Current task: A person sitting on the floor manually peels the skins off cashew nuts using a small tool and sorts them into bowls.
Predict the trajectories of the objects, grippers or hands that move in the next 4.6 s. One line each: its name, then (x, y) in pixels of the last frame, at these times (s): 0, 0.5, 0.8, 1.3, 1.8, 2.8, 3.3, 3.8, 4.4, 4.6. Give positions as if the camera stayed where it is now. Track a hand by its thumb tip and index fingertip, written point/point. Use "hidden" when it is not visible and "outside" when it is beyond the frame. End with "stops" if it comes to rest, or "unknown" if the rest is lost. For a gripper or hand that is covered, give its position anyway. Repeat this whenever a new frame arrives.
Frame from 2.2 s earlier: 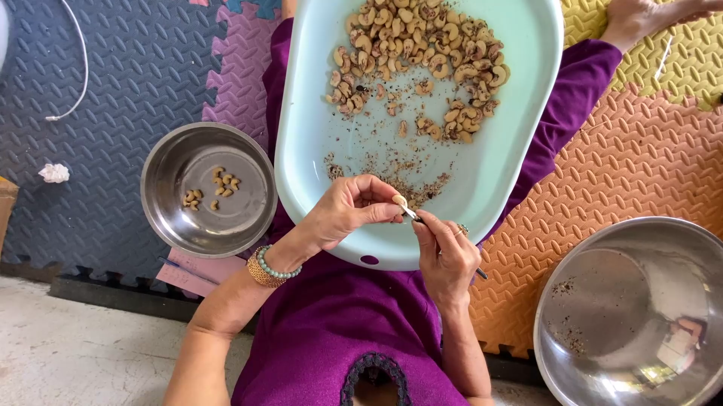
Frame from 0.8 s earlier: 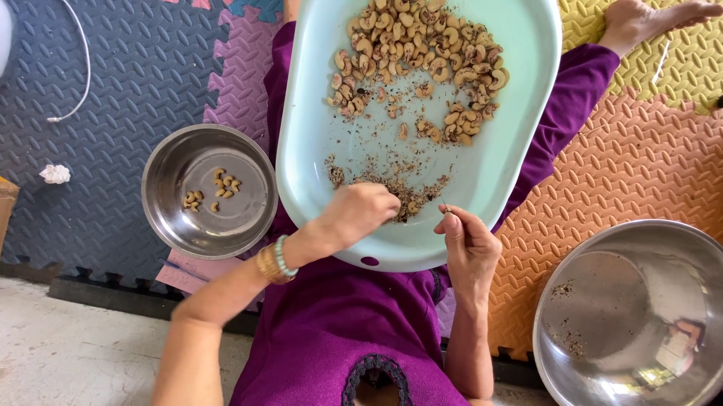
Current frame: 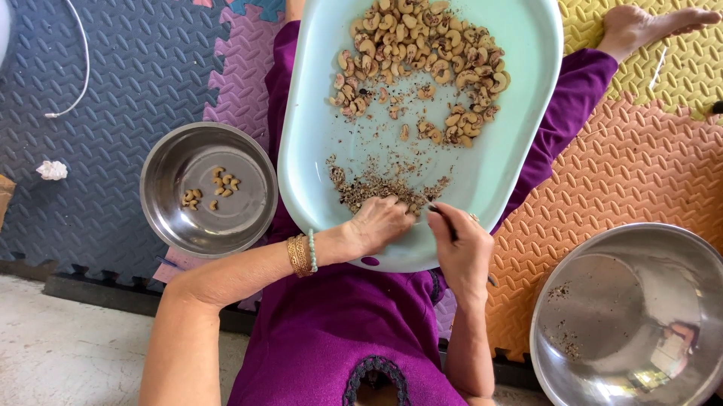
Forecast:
small black-handled peeling knife: (452, 230) (473, 230) (444, 220) (425, 219) (426, 230) (412, 228) (413, 230) (413, 229) (418, 221) (412, 232)
cashew nut: hidden hidden hidden (407, 222) (395, 223) (387, 207) stops
left hand: (394, 218)/(401, 221) (355, 218)/(368, 212) (217, 223)/(221, 212) (396, 226)/(404, 215) (386, 226)/(389, 213) (385, 220)/(383, 206) (388, 215)/(388, 203) (387, 214)/(385, 203) (388, 223)/(389, 213) (387, 220)/(387, 210)
right hand: (431, 215)/(433, 205) (416, 214)/(419, 210) (403, 214)/(409, 202) (415, 221)/(406, 222) (400, 232)/(403, 219) (408, 227)/(404, 210) (406, 226)/(401, 212) (406, 226)/(401, 212) (414, 221)/(410, 208) (408, 229)/(402, 216)

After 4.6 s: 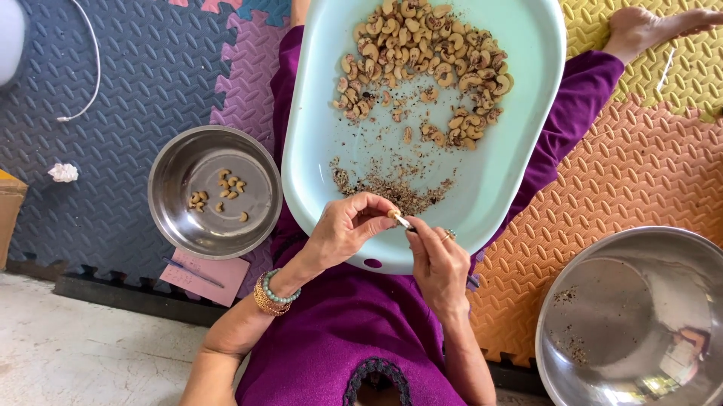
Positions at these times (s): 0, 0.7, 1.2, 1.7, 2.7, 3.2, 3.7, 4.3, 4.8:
small black-handled peeling knife: (418, 235) (416, 236) (417, 224) (419, 234) (425, 225) (444, 232) (446, 231) (446, 230) (445, 239)
cashew nut: (393, 213) (395, 212) (399, 222) (396, 211) (403, 226) (410, 225) (409, 226) stops
left hand: (393, 223)/(393, 213) (393, 222)/(391, 211) (398, 230)/(397, 219) (393, 222)/(392, 209) (400, 236)/(399, 224) (401, 229)/(403, 215) (402, 231)/(404, 220) (404, 238)/(403, 229) (404, 239)/(407, 215)

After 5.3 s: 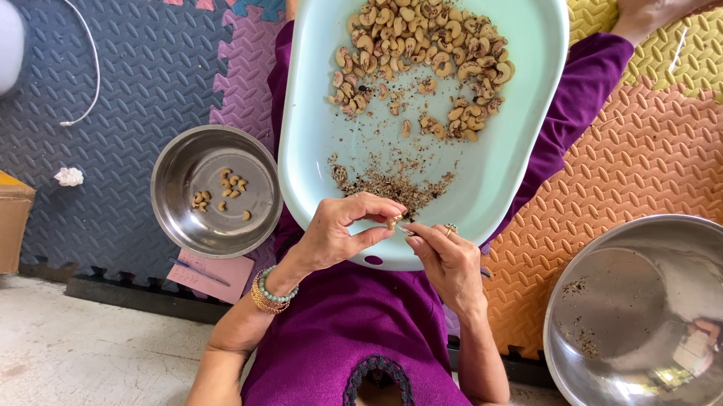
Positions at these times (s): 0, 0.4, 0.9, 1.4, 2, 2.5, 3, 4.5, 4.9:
small black-handled peeling knife: (429, 241) (425, 240) (426, 240) (428, 237) (428, 231) (426, 233) (427, 235) (440, 218) (446, 219)
cashew nut: (393, 220) (393, 219) (391, 217) (395, 215) (393, 214) (392, 210) (391, 214) (262, 221) (262, 221)
left hand: (393, 232)/(397, 214) (393, 233)/(395, 214) (390, 234)/(388, 212) (392, 231)/(394, 209) (389, 223)/(397, 202) (388, 220)/(394, 199) (383, 215)/(395, 203) (462, 115)/(465, 102) (470, 134)/(475, 123)
right hand: (411, 237)/(406, 229) (409, 235)/(403, 228) (406, 231)/(406, 219) (413, 228)/(403, 222) (424, 229)/(409, 231) (409, 228)/(406, 220) (416, 228)/(404, 223) (443, 220)/(427, 218) (447, 222)/(433, 217)

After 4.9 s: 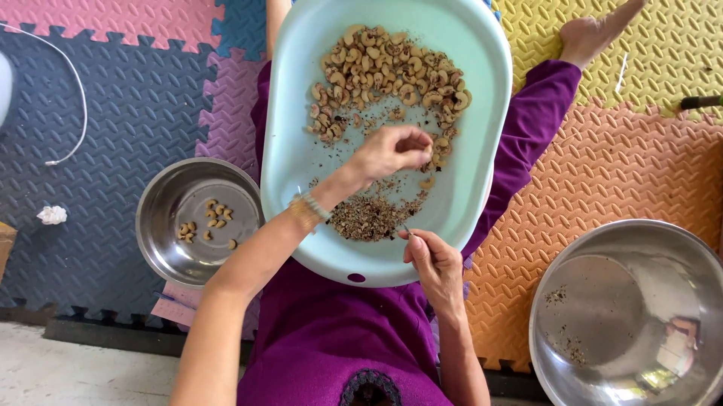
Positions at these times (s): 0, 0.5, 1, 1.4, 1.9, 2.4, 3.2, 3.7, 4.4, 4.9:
small black-handled peeling knife: (412, 237) (415, 231) (410, 233) (405, 238) (404, 236) (400, 243) (400, 246) (398, 248) (398, 236) (398, 245)
cashew nut: (427, 152) (386, 202) (385, 208) (373, 213) (374, 221) (374, 218) (377, 226) (375, 225) (371, 232) (372, 223)
left hand: (428, 158)/(432, 148) (382, 210)/(387, 191) (382, 216)/(383, 199) (369, 221)/(372, 207) (369, 227)/(373, 210) (369, 220)/(374, 207) (374, 233)/(378, 215) (374, 235)/(374, 215) (370, 240)/(371, 221) (368, 231)/(373, 211)
right hand: (414, 239)/(401, 236) (407, 228)/(402, 217) (402, 228)/(400, 218) (391, 229)/(390, 220) (398, 234)/(395, 225) (392, 239)/(390, 228) (390, 240)/(388, 232) (388, 245)/(386, 236) (393, 232)/(392, 222) (386, 241)/(380, 231)

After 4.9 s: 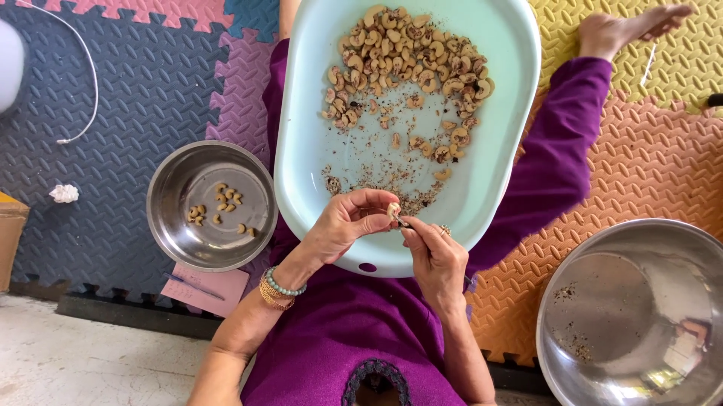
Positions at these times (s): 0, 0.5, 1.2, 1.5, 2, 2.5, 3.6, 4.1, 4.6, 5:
small black-handled peeling knife: (419, 233) (421, 240) (426, 243) (426, 244) (429, 247) (427, 244) (522, 228) (503, 218) (425, 224) (427, 222)
light blue plastic tub of cashews: (406, 120) (406, 120) (406, 120) (406, 120) (406, 120) (406, 120) (405, 121) (386, 122) stops
cashew nut: (393, 210) (393, 212) (399, 217) (397, 218) (395, 215) (398, 216) (313, 162) (356, 179) (389, 194) (393, 194)
left hand: (389, 218)/(394, 198) (390, 223)/(395, 200) (396, 232)/(402, 208) (395, 232)/(401, 209) (394, 227)/(399, 207) (396, 226)/(402, 208) (320, 169)/(310, 151) (360, 191)/(357, 168) (387, 213)/(394, 185) (392, 214)/(397, 187)
right hand: (407, 229)/(402, 219) (408, 233)/(401, 225) (414, 236)/(405, 229) (411, 238)/(404, 231) (407, 232)/(406, 223) (409, 234)/(406, 225) (509, 218)/(531, 212) (491, 221)/(486, 199) (408, 222)/(404, 202) (411, 220)/(408, 202)

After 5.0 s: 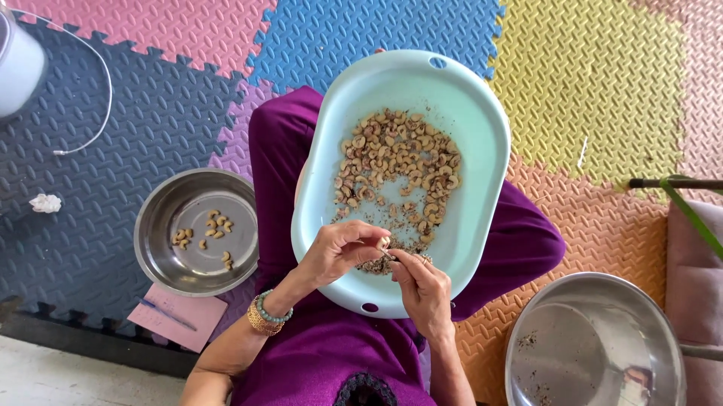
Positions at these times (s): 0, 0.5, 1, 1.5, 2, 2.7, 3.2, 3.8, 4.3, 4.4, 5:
small black-handled peeling knife: (408, 270) (416, 264) (417, 267) (417, 268) (415, 263) (415, 257) (421, 258) (414, 266) stops
left hand: (381, 259)/(388, 236) (384, 253)/(392, 231) (384, 248)/(387, 230) (386, 249)/(388, 232) (384, 248)/(389, 234) (386, 248)/(391, 234) (381, 242)/(389, 227) stops
right hand: (394, 267)/(392, 251) (398, 260)/(397, 245) (398, 254)/(395, 243) (398, 254)/(392, 242) (402, 252)/(397, 238) (394, 247)/(395, 245) (410, 251)/(404, 238) (401, 256)/(397, 243) (397, 249)/(397, 238) (396, 248)/(397, 237) (401, 255)/(397, 244)

